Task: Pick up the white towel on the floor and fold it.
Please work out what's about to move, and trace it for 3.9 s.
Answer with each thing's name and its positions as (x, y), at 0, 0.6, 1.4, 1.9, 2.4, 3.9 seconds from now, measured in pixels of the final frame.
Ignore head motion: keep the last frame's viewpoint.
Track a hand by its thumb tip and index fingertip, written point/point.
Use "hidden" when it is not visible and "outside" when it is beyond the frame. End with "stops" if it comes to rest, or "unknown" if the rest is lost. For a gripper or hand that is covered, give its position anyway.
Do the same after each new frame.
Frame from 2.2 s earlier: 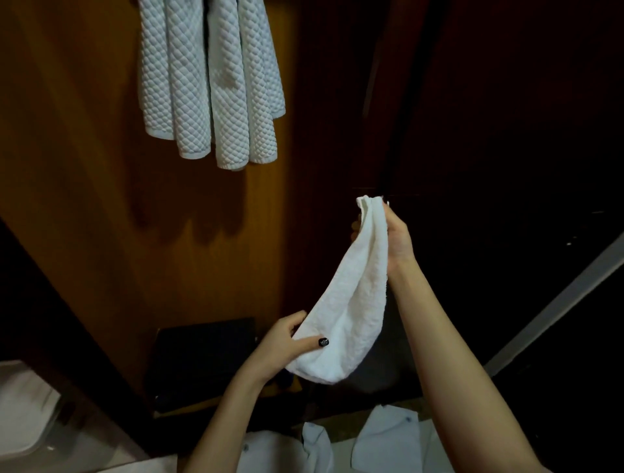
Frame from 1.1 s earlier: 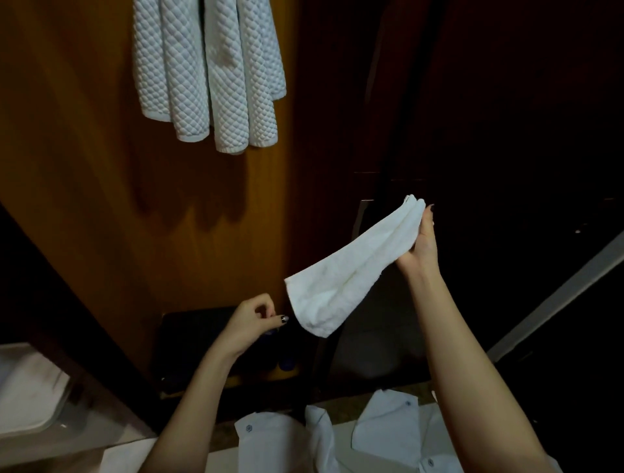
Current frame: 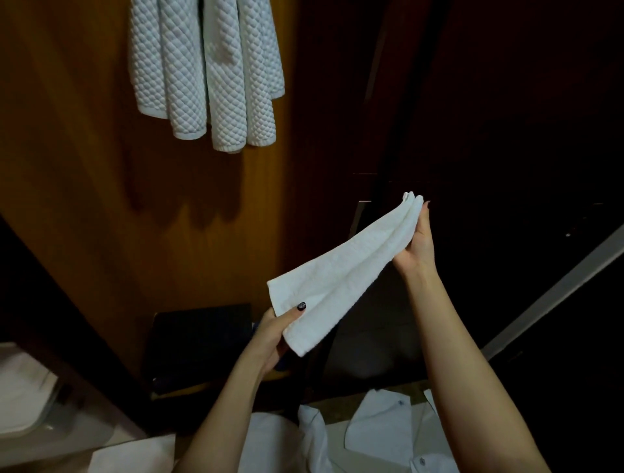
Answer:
plain white towel: (343, 276) (337, 268) (346, 260) (347, 256) (344, 253) (309, 288)
left hand: (307, 306)/(304, 296) (302, 310)/(301, 278) (332, 323)/(308, 283) (289, 302)/(285, 279) (273, 282)/(278, 277) (240, 276)/(238, 274)
right hand: (419, 202)/(396, 200) (410, 196)/(398, 198) (404, 195)/(392, 198) (410, 214)/(401, 214) (411, 209)/(400, 208) (371, 268)/(373, 264)

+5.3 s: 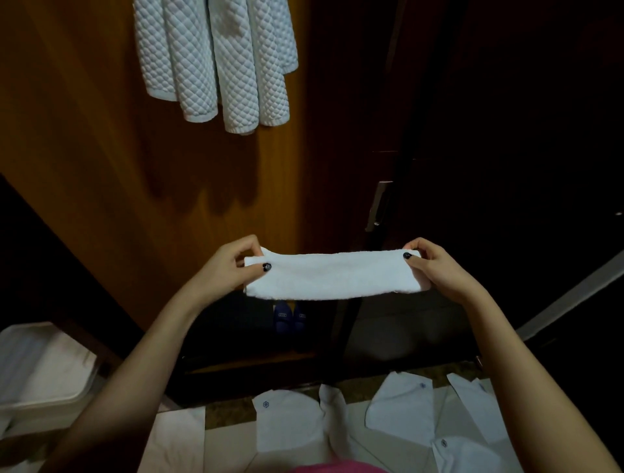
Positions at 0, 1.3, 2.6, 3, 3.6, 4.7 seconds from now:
plain white towel: (334, 275) (312, 237) outside outside outside outside
left hand: (266, 265)/(258, 265) (235, 227)/(226, 232) outside outside outside outside
right hand: (402, 255)/(400, 254) (387, 214)/(387, 209) outside outside outside outside

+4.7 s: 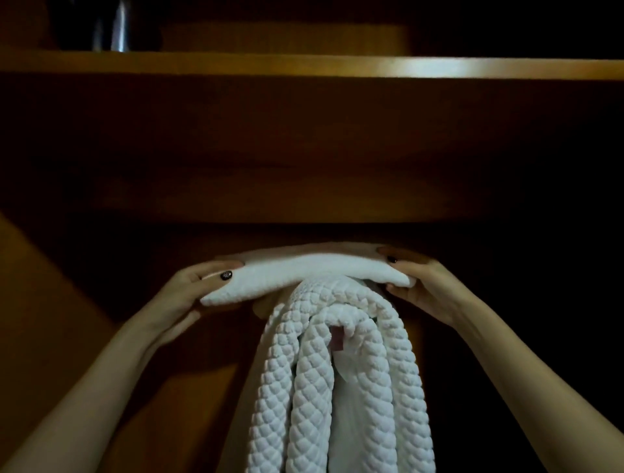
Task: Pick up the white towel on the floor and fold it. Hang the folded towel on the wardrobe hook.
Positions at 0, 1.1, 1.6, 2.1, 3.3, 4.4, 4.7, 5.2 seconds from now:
plain white towel: (310, 263) (322, 251) (320, 254) (336, 265) hidden hidden hidden hidden
right hand: (386, 267)/(376, 261) (388, 271)/(382, 273) (358, 267)/(352, 266) (411, 298)/(407, 272) unknown

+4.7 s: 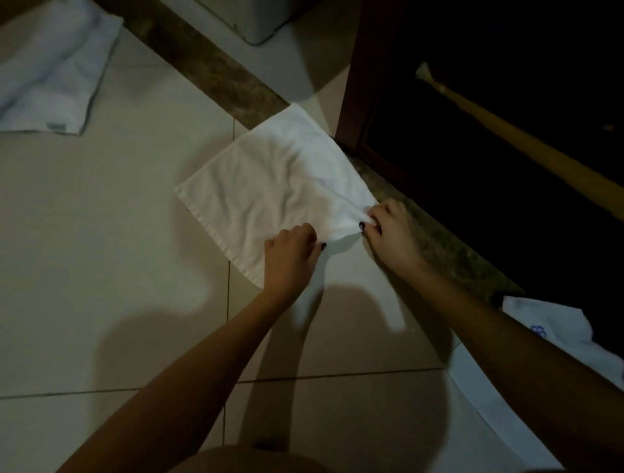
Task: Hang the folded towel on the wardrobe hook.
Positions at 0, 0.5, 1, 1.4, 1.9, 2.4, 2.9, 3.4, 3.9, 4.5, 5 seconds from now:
white towel with red flower: (278, 193) (309, 166) hidden hidden hidden hidden hidden hidden hidden hidden hidden
left hand: (317, 244)/(308, 246) (324, 175)/(315, 170) unknown
right hand: (367, 223)/(369, 220) (404, 193)/(400, 199) unknown

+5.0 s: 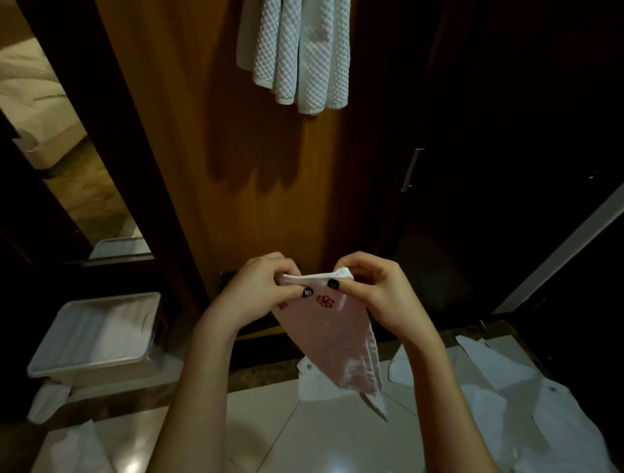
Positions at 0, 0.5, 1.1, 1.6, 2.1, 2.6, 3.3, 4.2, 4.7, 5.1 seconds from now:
white towel with red flower: (333, 330) (335, 323) (309, 328) (302, 314) (311, 217) (320, 177) (339, 188) (335, 216) (332, 227) (330, 233)
left hand: (304, 287)/(303, 287) (307, 281)/(312, 287) (301, 278)/(292, 272) (293, 262)/(306, 251) (292, 151)/(291, 125) (289, 118)/(278, 93) (282, 129)/(268, 104) (277, 150)/(269, 129) (286, 159)/(275, 147) (270, 167)/(268, 160)
right hand: (332, 280)/(329, 274) (344, 276)/(343, 261) (319, 268)/(316, 268) (304, 228)/(313, 239) (331, 249)/(331, 259) (356, 271)/(365, 241) (414, 248)/(415, 265) (415, 275)/(411, 290) (404, 287)/(397, 287) (411, 281)/(407, 298)

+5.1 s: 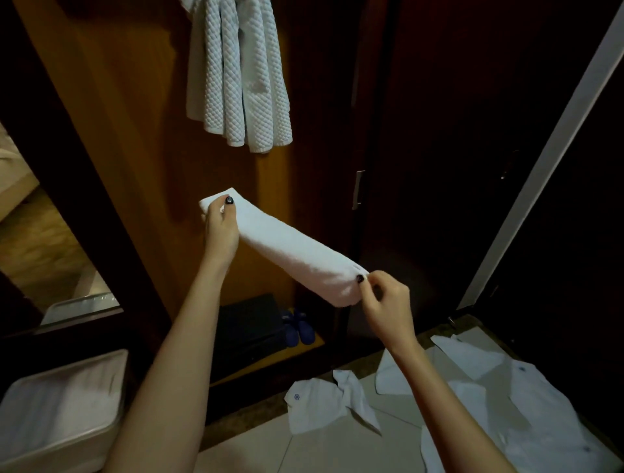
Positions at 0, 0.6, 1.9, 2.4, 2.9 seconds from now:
white towel with red flower: (290, 250) (281, 259) (279, 239) (292, 222) (261, 78)
left hand: (229, 201)/(227, 194) (231, 200)/(234, 192) (227, 201)/(217, 184) (233, 208)/(237, 194) (196, 81)/(201, 62)
right hand: (363, 278)/(362, 293) (338, 301)/(332, 297) (347, 263)/(345, 255) (355, 228)/(345, 219) (324, 83)/(317, 65)

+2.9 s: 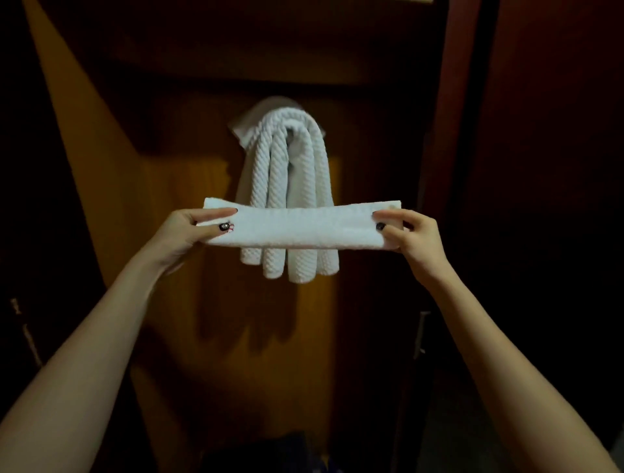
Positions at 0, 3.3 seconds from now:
white towel with red flower: (303, 227) (279, 101)
left hand: (227, 230)/(236, 212) (249, 97)/(253, 94)
right hand: (382, 232)/(373, 214) (318, 112)/(318, 105)

